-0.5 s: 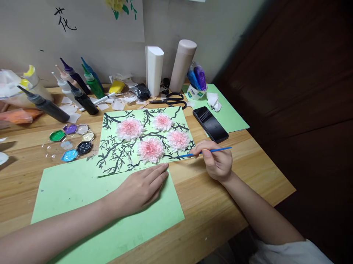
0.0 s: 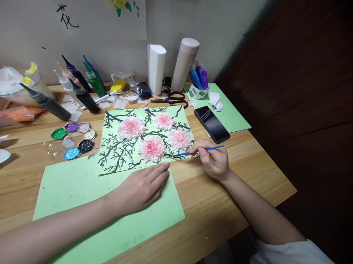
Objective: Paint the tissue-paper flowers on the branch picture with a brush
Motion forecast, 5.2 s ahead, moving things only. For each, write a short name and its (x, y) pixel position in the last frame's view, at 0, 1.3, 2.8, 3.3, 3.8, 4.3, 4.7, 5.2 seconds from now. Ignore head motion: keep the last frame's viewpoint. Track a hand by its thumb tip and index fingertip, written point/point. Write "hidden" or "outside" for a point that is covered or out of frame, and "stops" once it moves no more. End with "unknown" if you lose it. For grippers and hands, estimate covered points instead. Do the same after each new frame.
blue paintbrush: (199, 151) (197, 147) (66, 140) (122, 118) (187, 148) (184, 153) (190, 151) (185, 149)
left hand: (161, 186)/(170, 174) (161, 186)/(170, 174) (161, 189)/(163, 179) (156, 188)/(160, 168) stops
right hand: (198, 150)/(190, 153) (198, 146)/(190, 151) (63, 139)/(68, 147) (125, 109)/(121, 120) (191, 144)/(184, 150) (182, 151)/(175, 155) (190, 148)/(182, 153) (185, 146)/(177, 152)

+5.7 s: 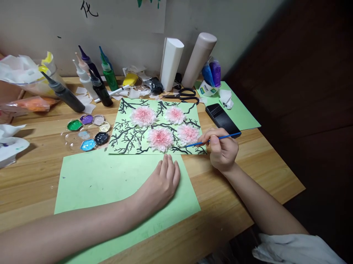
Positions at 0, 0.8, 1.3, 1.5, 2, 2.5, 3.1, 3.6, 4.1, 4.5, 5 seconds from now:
blue paintbrush: (210, 140) (213, 141) (210, 141) (208, 142) (210, 143) (221, 141) (212, 138) (216, 139) (214, 141) (241, 131) (230, 134)
right hand: (210, 137)/(202, 144) (214, 137)/(205, 144) (211, 137)/(201, 144) (206, 140)/(197, 145) (209, 140)/(200, 146) (222, 136)/(210, 144) (211, 134)/(202, 142) (216, 133)/(206, 142) (213, 137)/(204, 145) (245, 125)/(228, 134) (233, 128)/(225, 137)

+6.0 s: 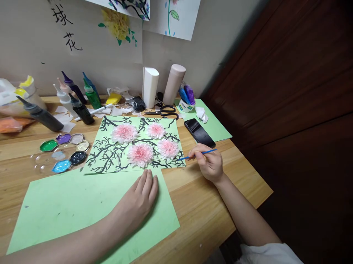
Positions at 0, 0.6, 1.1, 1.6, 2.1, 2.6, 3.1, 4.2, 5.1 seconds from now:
blue paintbrush: (196, 155) (196, 156) (193, 155) (192, 156) (193, 155) (195, 154) (190, 147) (113, 127) (103, 126)
left hand: (147, 195)/(156, 178) (148, 196)/(156, 178) (148, 196)/(157, 178) (148, 196)/(157, 178) (149, 196)/(157, 179) (149, 197)/(157, 179) (154, 200)/(160, 181) (154, 205)/(150, 200) (155, 204)/(152, 199)
right hand: (194, 153)/(190, 159) (195, 154)/(188, 158) (192, 153)/(185, 159) (191, 156)/(184, 159) (192, 154)/(185, 158) (194, 152)/(187, 156) (201, 146)/(192, 146) (109, 126)/(101, 128) (98, 129)/(91, 133)

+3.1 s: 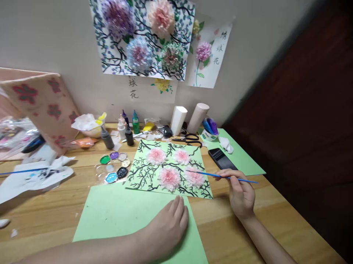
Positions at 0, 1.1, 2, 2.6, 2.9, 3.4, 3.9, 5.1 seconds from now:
blue paintbrush: (221, 177) (161, 151) (156, 150) (220, 147) (218, 151) (213, 151) (218, 153) (220, 150)
left hand: (182, 227)/(188, 208) (183, 233)/(179, 226) (185, 233)/(180, 226) (177, 220)/(191, 208) (174, 218)/(193, 208) (175, 214)/(194, 200) (175, 211)/(191, 196) (212, 164)/(204, 161)
right hand: (232, 177)/(222, 176) (159, 151)/(152, 152) (152, 152)/(146, 154) (227, 147)/(221, 147) (219, 152)/(213, 151) (214, 153)/(208, 151) (218, 154)/(211, 152) (221, 152)/(215, 149)

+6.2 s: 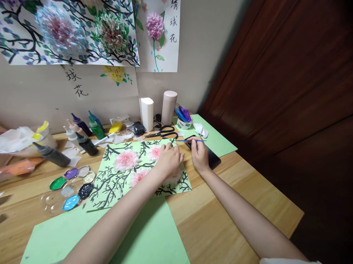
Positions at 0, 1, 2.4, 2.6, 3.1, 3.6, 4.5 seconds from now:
left hand: (184, 153)/(178, 155) (182, 151)/(176, 157) (174, 153)/(172, 161) stops

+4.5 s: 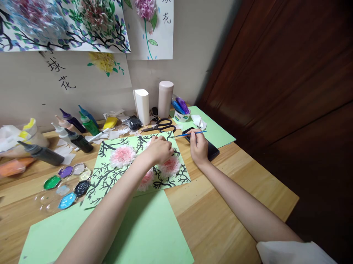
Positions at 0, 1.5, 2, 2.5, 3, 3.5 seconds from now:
blue paintbrush: (189, 133) (189, 134) (189, 135) (190, 136) (189, 134) (83, 170)
left hand: (173, 147)/(170, 155) (174, 148)/(169, 156) (173, 147)/(170, 155) (173, 148)/(170, 155) (169, 140)/(171, 147) unknown
right hand: (193, 133)/(187, 135) (191, 134)/(186, 137) (193, 134)/(187, 137) (192, 135)/(187, 138) (193, 136)/(186, 135) (84, 168)/(81, 175)

